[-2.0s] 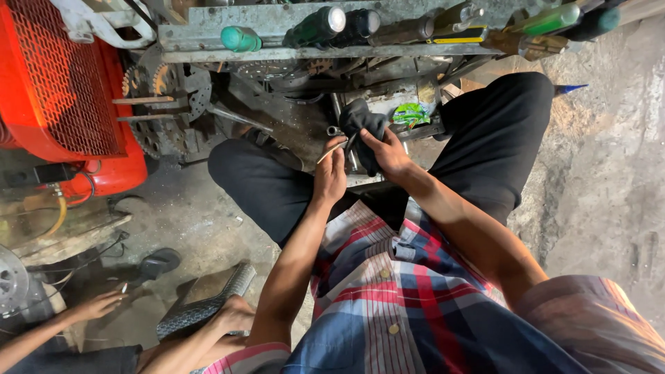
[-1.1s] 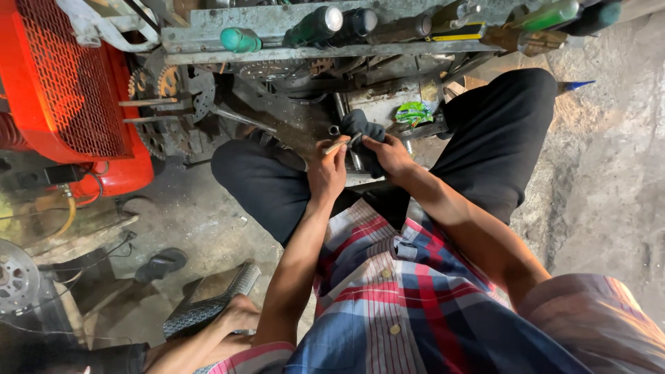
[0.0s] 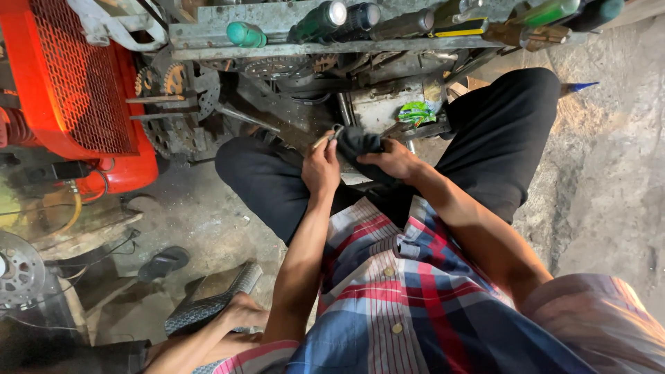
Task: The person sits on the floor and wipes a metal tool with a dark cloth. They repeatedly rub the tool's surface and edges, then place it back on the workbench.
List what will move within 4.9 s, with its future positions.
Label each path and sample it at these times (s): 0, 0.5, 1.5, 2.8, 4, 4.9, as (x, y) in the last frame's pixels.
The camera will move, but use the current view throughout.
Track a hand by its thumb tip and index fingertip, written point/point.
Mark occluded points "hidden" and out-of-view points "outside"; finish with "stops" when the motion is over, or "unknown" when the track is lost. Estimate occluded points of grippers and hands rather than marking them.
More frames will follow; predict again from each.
dark cloth: (361, 145) (385, 112) (358, 135) (363, 137) (352, 130) (358, 127)
metal pliers: (330, 137) (334, 137) (334, 139) (339, 156) (345, 160) (338, 154)
left hand: (333, 141)/(330, 132) (342, 141)/(340, 133) (335, 141)/(332, 133) (348, 163)/(358, 156) (345, 163)/(351, 151) (345, 164)/(335, 137)
right hand: (361, 160)/(361, 155) (383, 120)/(383, 116) (358, 147)/(375, 139) (370, 134)/(363, 133) (356, 154)/(360, 133) (366, 149)/(366, 138)

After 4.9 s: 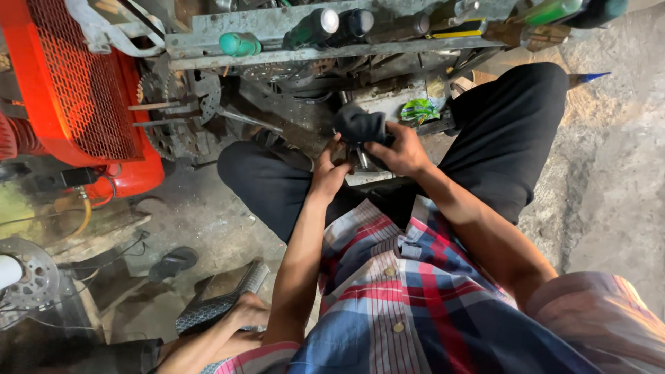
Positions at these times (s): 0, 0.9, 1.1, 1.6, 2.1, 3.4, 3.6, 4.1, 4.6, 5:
dark cloth: (361, 125) (359, 129) (362, 136) (359, 140) (357, 139) (366, 144) (364, 144) (364, 148) (366, 159) (357, 142)
metal pliers: (343, 152) (348, 145) (347, 145) (342, 137) (343, 136) (342, 141) (341, 141) (349, 146) (350, 141) (349, 152)
left hand: (350, 162)/(340, 135) (351, 151)/(346, 145) (350, 151)/(344, 144) (344, 144)/(338, 133) (344, 147)/(336, 134) (350, 152)/(332, 139) (351, 152)/(334, 143) (356, 159)/(344, 148) (353, 152)/(345, 149) (359, 158)/(340, 145)
right hand: (369, 147)/(369, 136) (366, 155)/(357, 142) (366, 158)/(364, 145) (362, 164)/(358, 150) (357, 161)/(349, 137) (377, 118)/(355, 137) (368, 133)/(359, 135) (356, 144)/(361, 143) (355, 145)/(355, 148) (360, 130)/(361, 137)

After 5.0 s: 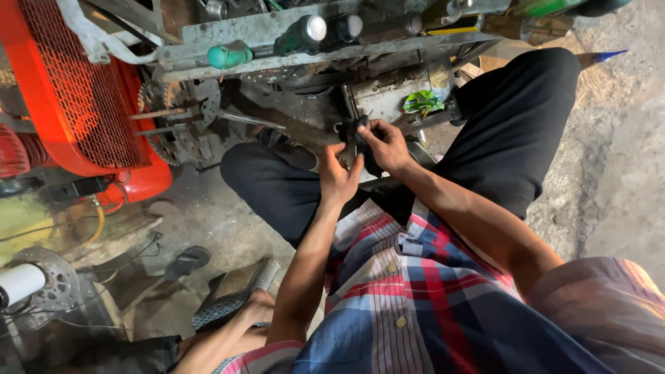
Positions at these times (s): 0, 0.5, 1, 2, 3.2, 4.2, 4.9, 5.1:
dark cloth: (359, 140) (358, 135) (365, 126) (352, 125) (367, 105) (370, 98) (374, 112) (365, 110)
metal pliers: (350, 152) (350, 153) (367, 143) (367, 141) (353, 141) (356, 141) (351, 147) (350, 147)
left hand: (360, 157)/(341, 145) (361, 154)/(344, 143) (379, 145)/(365, 141) (380, 143)/(362, 142) (343, 148)/(353, 144) (345, 150)/(357, 149) (336, 151)/(353, 144) (344, 149)/(352, 151)
right hand: (361, 129)/(363, 136) (362, 133)/(362, 142) (371, 124)/(357, 131) (360, 117)/(354, 128) (366, 109)/(359, 116) (367, 99)/(358, 98) (384, 117)/(365, 117) (373, 125)/(358, 114)

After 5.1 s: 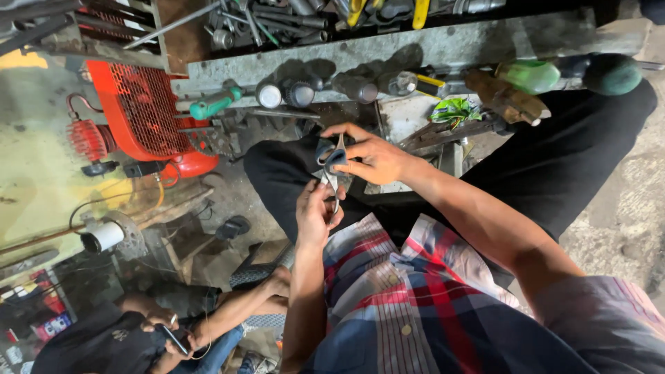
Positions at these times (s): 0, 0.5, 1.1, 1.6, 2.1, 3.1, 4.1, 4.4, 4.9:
dark cloth: (332, 157) (331, 159) (334, 150) (336, 149) (339, 138) (329, 147) (329, 151) (327, 152) (344, 134)
metal pliers: (328, 181) (321, 178) (321, 176) (326, 169) (322, 155) (331, 165) (329, 168) (328, 164) (331, 159)
left hand: (320, 184)/(331, 184) (310, 185)/(323, 183) (310, 181)/(318, 187) (316, 174)/(328, 176) (311, 166)/(323, 160) (324, 164)/(330, 157) (330, 174)/(329, 167) (329, 171)/(328, 159) (329, 176)/(326, 163)
right hand: (339, 172)/(326, 161) (340, 172)/(328, 169) (341, 164)/(322, 157) (342, 162)/(325, 143) (343, 150)/(337, 147) (337, 167)/(320, 148) (335, 167)/(322, 151) (333, 161)/(327, 151) (345, 134)/(345, 131)

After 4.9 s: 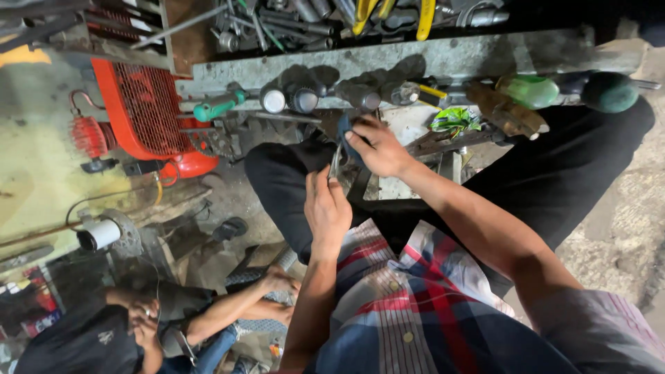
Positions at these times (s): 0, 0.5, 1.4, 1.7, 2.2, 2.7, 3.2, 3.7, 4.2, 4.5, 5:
dark cloth: (348, 137) (356, 169) (332, 168) (330, 178) (336, 176) (332, 169) (334, 178) (336, 172) (343, 184) (340, 181) (340, 179)
metal pliers: (335, 162) (331, 150) (318, 164) (325, 173) (332, 172) (328, 163) (311, 174) (321, 166) (328, 191) (321, 184) (329, 174)
left hand: (332, 179)/(329, 165) (327, 169)/(327, 157) (302, 162)/(303, 157) (313, 165)/(317, 159) (350, 183)/(339, 157) (342, 170)/(328, 152) (303, 157)/(307, 165) (321, 157)/(323, 157) (310, 154)/(323, 167) (287, 151)/(306, 165) (307, 149)/(327, 156)
right hand: (349, 138)/(348, 134) (346, 148)/(337, 157) (333, 175)/(332, 172) (327, 196)/(325, 191) (339, 192)/(335, 184) (333, 188)/(331, 181) (331, 179)/(333, 179) (334, 175)/(339, 169) (335, 186)/(338, 185) (335, 187)/(335, 185) (335, 183)/(333, 180)

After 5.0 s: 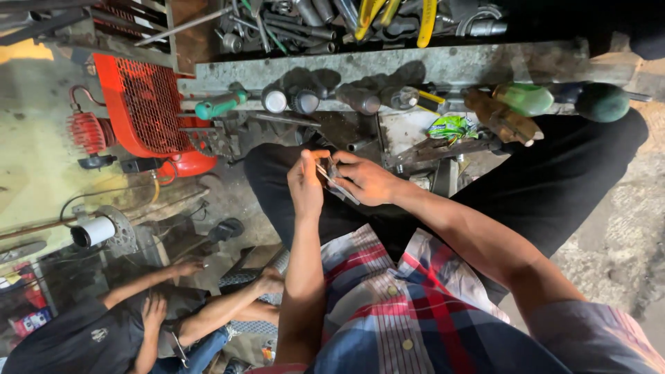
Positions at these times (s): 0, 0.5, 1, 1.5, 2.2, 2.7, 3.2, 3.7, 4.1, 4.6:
dark cloth: (339, 182) (337, 180) (354, 192) (345, 167) (352, 189) (348, 188) (353, 172) (348, 188) (348, 192) (356, 176)
metal pliers: (328, 177) (321, 177) (316, 174) (290, 175) (313, 162) (310, 163) (307, 162) (312, 161) (326, 167) (337, 144)
left hand: (306, 152)/(326, 159) (292, 151)/(304, 159) (282, 155)/(299, 157) (250, 156)/(264, 162) (299, 140)/(310, 146) (296, 138)/(302, 145) (290, 139)/(295, 143) (301, 140)/(307, 141) (325, 150)/(327, 156) (324, 160)/(325, 160)
right hand: (334, 186)/(332, 183) (337, 186)/(337, 182) (339, 173)/(337, 188) (341, 165)/(342, 166) (340, 187)/(337, 188) (336, 188)/(337, 188) (345, 154)/(340, 155) (338, 182)/(338, 182) (341, 186)/(336, 182) (344, 158)/(345, 167)

